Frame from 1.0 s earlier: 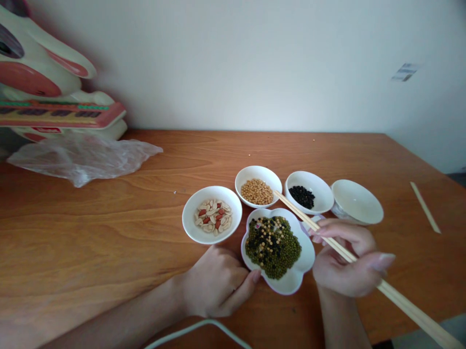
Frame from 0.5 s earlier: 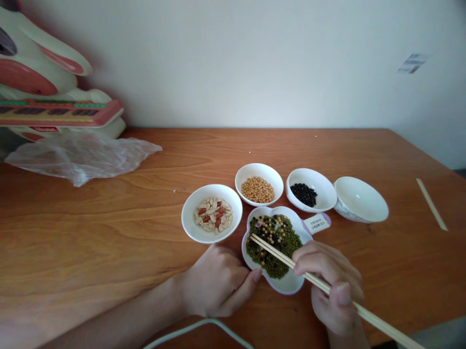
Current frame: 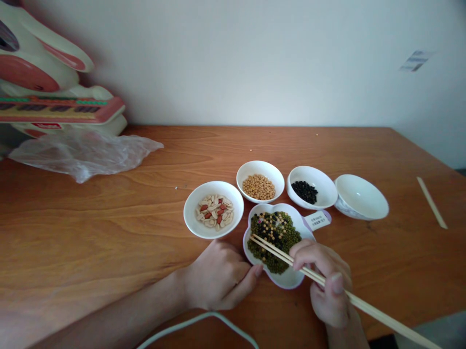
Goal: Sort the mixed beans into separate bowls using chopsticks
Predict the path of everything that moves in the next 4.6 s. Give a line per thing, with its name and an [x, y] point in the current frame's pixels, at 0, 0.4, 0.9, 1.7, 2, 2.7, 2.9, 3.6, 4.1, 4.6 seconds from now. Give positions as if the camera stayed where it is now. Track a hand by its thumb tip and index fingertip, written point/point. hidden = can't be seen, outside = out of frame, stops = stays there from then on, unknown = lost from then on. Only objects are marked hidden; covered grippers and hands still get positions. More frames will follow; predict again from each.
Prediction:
pair of wooden chopsticks: [339, 292] [341, 294] [341, 294] [338, 293] [337, 293] [342, 293] [349, 295] [340, 291] [342, 294] [347, 295]
right hand: [335, 280]/[295, 275] [348, 287]/[306, 282] [322, 267]/[299, 275] [321, 276]/[293, 270] [319, 273]/[293, 271] [328, 271]/[297, 273] [341, 275]/[303, 275] [326, 268]/[297, 272] [326, 273]/[300, 276] [323, 264]/[301, 275]

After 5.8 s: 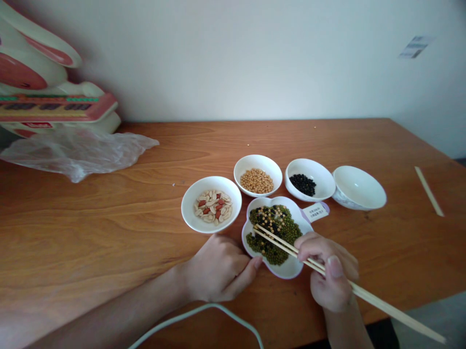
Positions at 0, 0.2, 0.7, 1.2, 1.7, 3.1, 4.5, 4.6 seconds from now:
pair of wooden chopsticks: [346, 282] [347, 282] [341, 279] [338, 279] [336, 281] [343, 276] [340, 276] [339, 273]
right hand: [330, 258]/[300, 265] [330, 256]/[301, 265] [323, 257]/[297, 262] [322, 254]/[296, 261] [320, 258]/[294, 261] [319, 248]/[300, 261] [311, 241]/[287, 256] [310, 237]/[286, 253]

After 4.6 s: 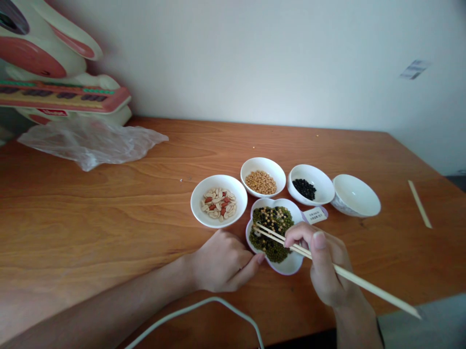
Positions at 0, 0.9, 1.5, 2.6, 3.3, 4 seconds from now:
pair of wooden chopsticks: [336, 269] [342, 275] [338, 276] [335, 249] stops
right hand: [312, 236]/[288, 250] [322, 248]/[293, 258] [306, 245]/[288, 256] [316, 218]/[292, 240] stops

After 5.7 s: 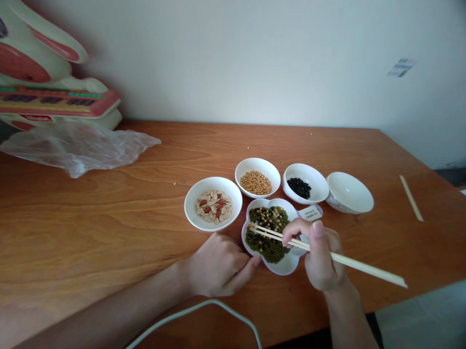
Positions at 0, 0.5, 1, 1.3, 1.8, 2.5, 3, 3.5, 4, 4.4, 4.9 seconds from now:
pair of wooden chopsticks: [330, 255] [330, 258] [332, 259] [328, 258] [330, 259] [332, 260] [342, 269] [346, 268] [348, 272] [344, 272] [344, 272]
right hand: [311, 226]/[285, 248] [327, 232]/[286, 248] [328, 232]/[289, 250] [322, 231]/[286, 249] [330, 232]/[287, 249] [325, 232]/[287, 251] [339, 246]/[293, 255] [338, 239]/[297, 249] [357, 248]/[305, 251] [360, 252]/[305, 254] [357, 252]/[303, 256]

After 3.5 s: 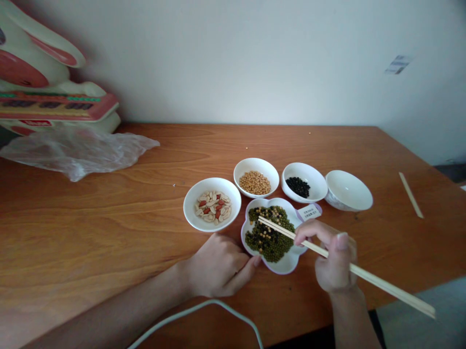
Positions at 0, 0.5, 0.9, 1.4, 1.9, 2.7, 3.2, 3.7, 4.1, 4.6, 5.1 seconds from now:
pair of wooden chopsticks: [345, 266] [347, 270] [343, 270] [343, 270] [340, 269] [345, 274] [375, 261] [360, 258] [342, 260] [336, 255] [339, 254]
right hand: [337, 237]/[296, 248] [356, 246]/[305, 250] [359, 250]/[304, 253] [355, 250]/[302, 255] [348, 250]/[299, 254] [357, 256]/[302, 256] [450, 276]/[338, 238] [384, 242]/[316, 234] [349, 240]/[300, 244] stops

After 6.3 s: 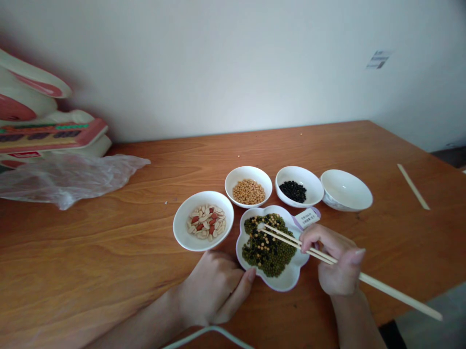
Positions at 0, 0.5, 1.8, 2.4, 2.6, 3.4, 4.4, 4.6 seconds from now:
pair of wooden chopsticks: [349, 270] [349, 268] [350, 235] [333, 247] [339, 245] [337, 252] [340, 251] [358, 253]
right hand: [361, 256]/[307, 257] [359, 249]/[306, 258] [366, 209]/[304, 223] [349, 230]/[302, 243] [341, 224]/[300, 241] [328, 233]/[293, 241] [331, 224]/[296, 243] [354, 224]/[305, 243]

